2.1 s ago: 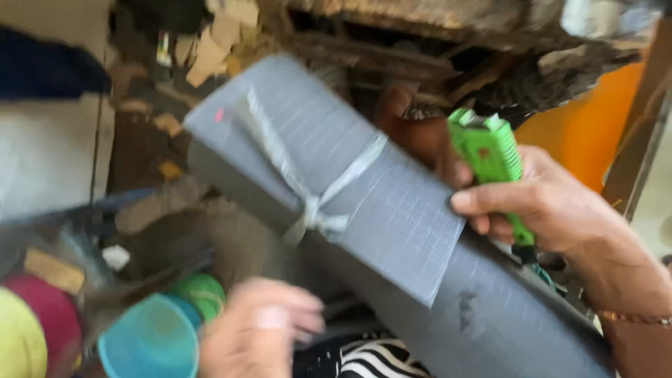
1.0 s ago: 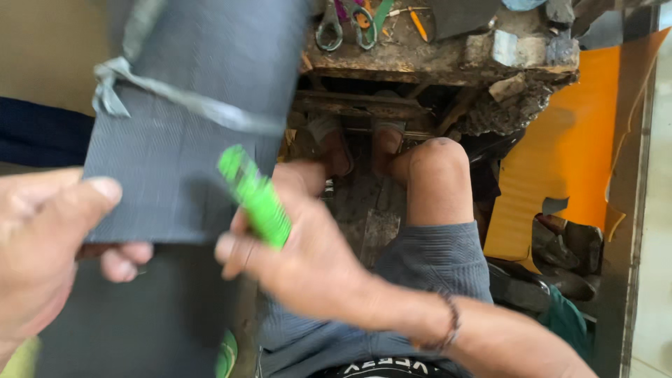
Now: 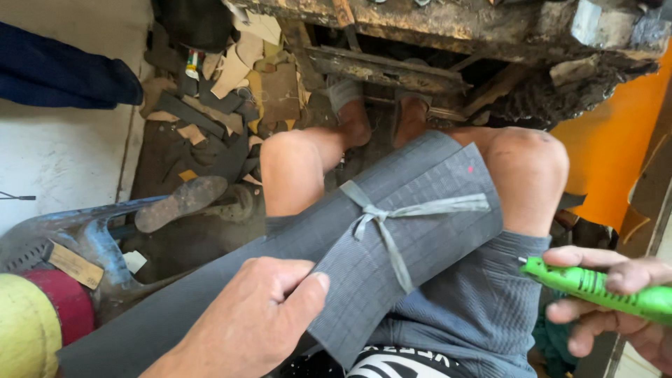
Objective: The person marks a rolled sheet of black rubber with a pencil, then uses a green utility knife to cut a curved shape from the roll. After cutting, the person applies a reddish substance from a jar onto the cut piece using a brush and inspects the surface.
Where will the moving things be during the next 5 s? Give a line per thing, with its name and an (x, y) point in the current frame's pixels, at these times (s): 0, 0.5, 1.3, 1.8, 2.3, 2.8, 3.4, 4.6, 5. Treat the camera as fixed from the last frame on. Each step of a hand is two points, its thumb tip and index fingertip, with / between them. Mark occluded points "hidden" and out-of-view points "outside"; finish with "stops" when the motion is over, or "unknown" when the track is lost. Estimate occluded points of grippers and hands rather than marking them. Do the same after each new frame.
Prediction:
tied roll of black rubber sheet: (320, 268) (360, 241) (377, 209) (379, 209) (374, 207) (376, 207) (381, 208) stops
green utility knife: (598, 289) (539, 247) (473, 245) (475, 246) (458, 253) (423, 224) (437, 247) (444, 249) (444, 258)
left hand: (324, 273)/(275, 301) (356, 245)/(321, 283) (372, 240)/(315, 223) (375, 244)/(331, 243) (374, 248)/(338, 247) (375, 255)/(339, 254) (377, 259)/(336, 262) (382, 246)/(341, 260) (380, 243)/(342, 255)
right hand: (634, 279)/(586, 266) (567, 286)/(551, 225) (472, 275)/(469, 215) (474, 267)/(481, 220) (459, 279)/(459, 229) (443, 265)/(428, 204) (462, 289)/(444, 228) (460, 292)/(451, 233) (465, 301)/(457, 239)

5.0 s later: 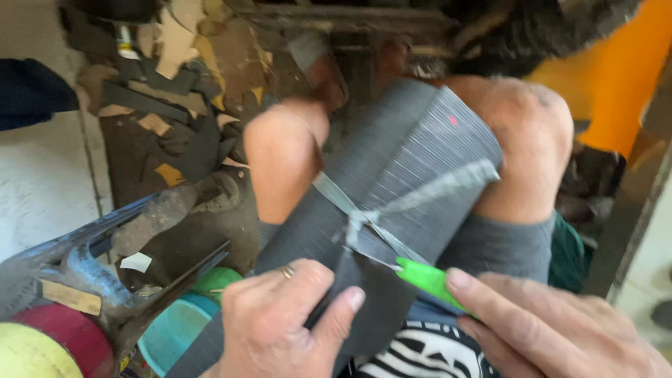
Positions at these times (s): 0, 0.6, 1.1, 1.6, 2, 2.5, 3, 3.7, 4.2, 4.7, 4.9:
tied roll of black rubber sheet: (352, 231) (362, 226) (372, 224) (372, 225) (375, 224) (370, 223) (383, 214) (392, 219) (388, 224) stops
green utility knife: (433, 283) (438, 283) (439, 287) (434, 289) (434, 284) (443, 236) (483, 244) (494, 262) (476, 273) (465, 276) (470, 282)
left hand: (354, 286)/(311, 304) (359, 288)/(322, 308) (369, 295)/(336, 306) (368, 302)/(340, 306) (371, 308)/(340, 309) (364, 265)/(301, 269) (388, 251)/(331, 256) (389, 266)/(342, 272) (388, 272)/(342, 280) (387, 277)/(340, 286) (388, 275)/(340, 286)
right hand: (461, 330)/(446, 263) (471, 335)/(454, 268) (475, 342)/(457, 275) (468, 333)/(459, 276) (466, 325)/(453, 277) (455, 267)/(442, 216) (503, 281)/(483, 219) (514, 302)/(503, 245) (489, 308)/(470, 248) (500, 321)/(486, 266) (503, 322)/(492, 269)

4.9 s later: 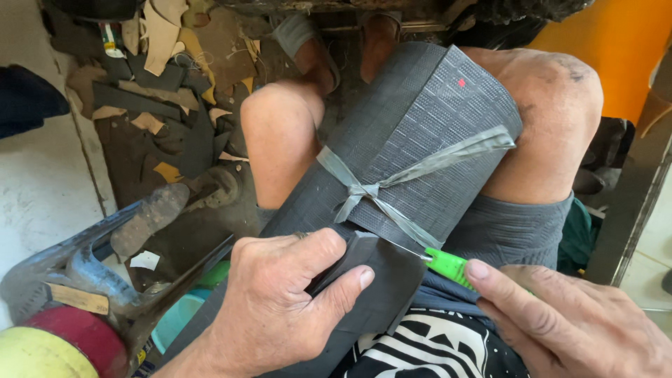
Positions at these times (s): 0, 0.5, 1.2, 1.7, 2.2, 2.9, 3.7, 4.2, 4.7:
tied roll of black rubber sheet: (362, 215) (360, 210) (362, 211) (368, 217) (362, 222) (365, 208) (360, 214) (369, 218) (347, 233)
green utility knife: (454, 270) (465, 278) (493, 294) (450, 267) (445, 269) (532, 303) (474, 286) (465, 266) (466, 246)
left hand: (363, 268)/(313, 281) (357, 267)/(311, 278) (356, 268)/(310, 279) (360, 274)/(318, 287) (363, 277)/(321, 293) (363, 285)/(335, 291) (368, 292)/(340, 299) (343, 265)/(318, 259) (354, 210)/(309, 224)
right hand: (489, 309)/(474, 255) (496, 312)/(485, 266) (530, 331)/(519, 286) (480, 309)/(459, 246) (491, 311)/(468, 257) (534, 342)/(547, 293) (510, 319)/(498, 273) (503, 306)/(489, 254) (485, 280)/(473, 226)

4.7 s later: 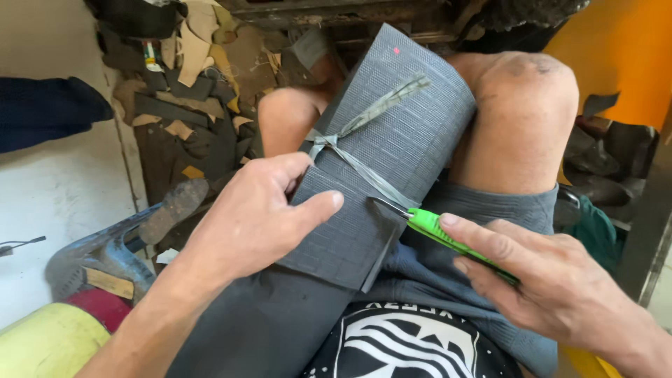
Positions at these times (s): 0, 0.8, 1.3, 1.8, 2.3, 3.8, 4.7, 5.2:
tied roll of black rubber sheet: (331, 215) (363, 167) (363, 164) (367, 166) (366, 161) (386, 156) (391, 151) (392, 154)
green utility knife: (446, 235) (490, 222) (469, 216) (446, 208) (441, 213) (461, 242) stops
left hand: (339, 196)/(297, 205) (393, 185)/(368, 173) (389, 188)/(378, 191) (390, 183)/(377, 192) (396, 188)/(381, 198) (419, 215)/(391, 208) (412, 227)/(409, 227) (410, 241)/(409, 231)
right hand: (466, 269)/(451, 215) (504, 257)/(495, 202) (482, 249)/(475, 195) (465, 239)/(455, 192) (465, 246)/(456, 204) (479, 272)/(473, 232) (477, 278)/(473, 236) (475, 284)/(474, 240)

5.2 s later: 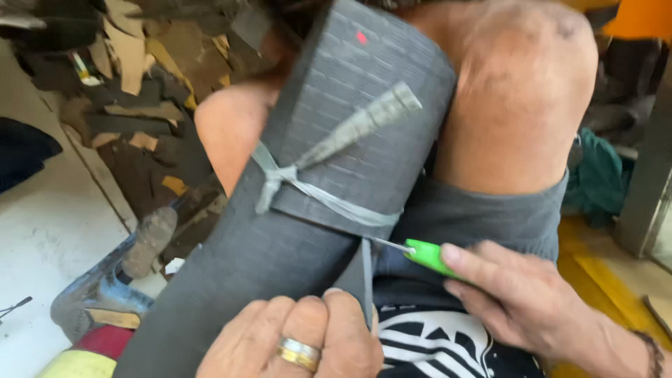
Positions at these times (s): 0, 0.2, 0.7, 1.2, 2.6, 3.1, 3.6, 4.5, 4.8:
tied roll of black rubber sheet: (304, 205) (306, 207) (302, 211) (298, 208) (323, 181) (635, 134) outside outside outside
green utility knife: (430, 257) (423, 264) (435, 280) (422, 278) hidden hidden hidden outside outside
small square piece of black rubber: hidden hidden hidden hidden hidden (125, 256) (344, 252) (339, 48) outside
left hand: (333, 333)/(341, 301) (348, 335)/(342, 307) (338, 329)/(342, 327) (353, 349)/(355, 345) (80, 201)/(68, 215) (125, 239)/(157, 238) (315, 265)/(326, 221) (303, 62)/(313, 22) outside
right hand: (455, 297)/(444, 255) (447, 295)/(436, 255) (454, 309)/(442, 268) (444, 309)/(434, 267) (400, 168)/(440, 55) outside (303, 32)/(334, 20) outside outside

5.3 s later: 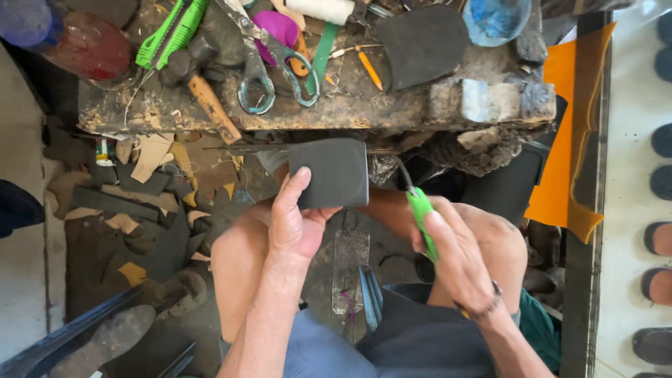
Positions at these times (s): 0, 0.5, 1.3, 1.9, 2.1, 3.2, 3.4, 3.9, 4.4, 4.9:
green utility knife: (422, 215) (388, 189) (385, 181) (381, 173) (380, 172) (372, 162) (377, 172) (387, 188) (384, 184) (379, 175)
small square piece of black rubber: (329, 173) (331, 169) (331, 163) (330, 164) (330, 166) (325, 161) stops
left hand: (307, 170)/(307, 162) (311, 161)/(312, 165) (314, 151)/(317, 160) (313, 151)/(313, 158) (313, 152)/(314, 158) (323, 154)/(330, 154) (321, 150)/(324, 154) (322, 151)/(327, 158) (320, 147)/(327, 154) (321, 146)/(324, 151)
right hand: (427, 211)/(409, 222) (391, 190)/(381, 197) (385, 186)/(383, 195) (383, 176)/(377, 189) (383, 175)/(378, 187) (377, 165)/(366, 163) (381, 168)/(369, 184) (390, 189)/(381, 197) (386, 186)/(377, 191) (382, 177)/(373, 185)

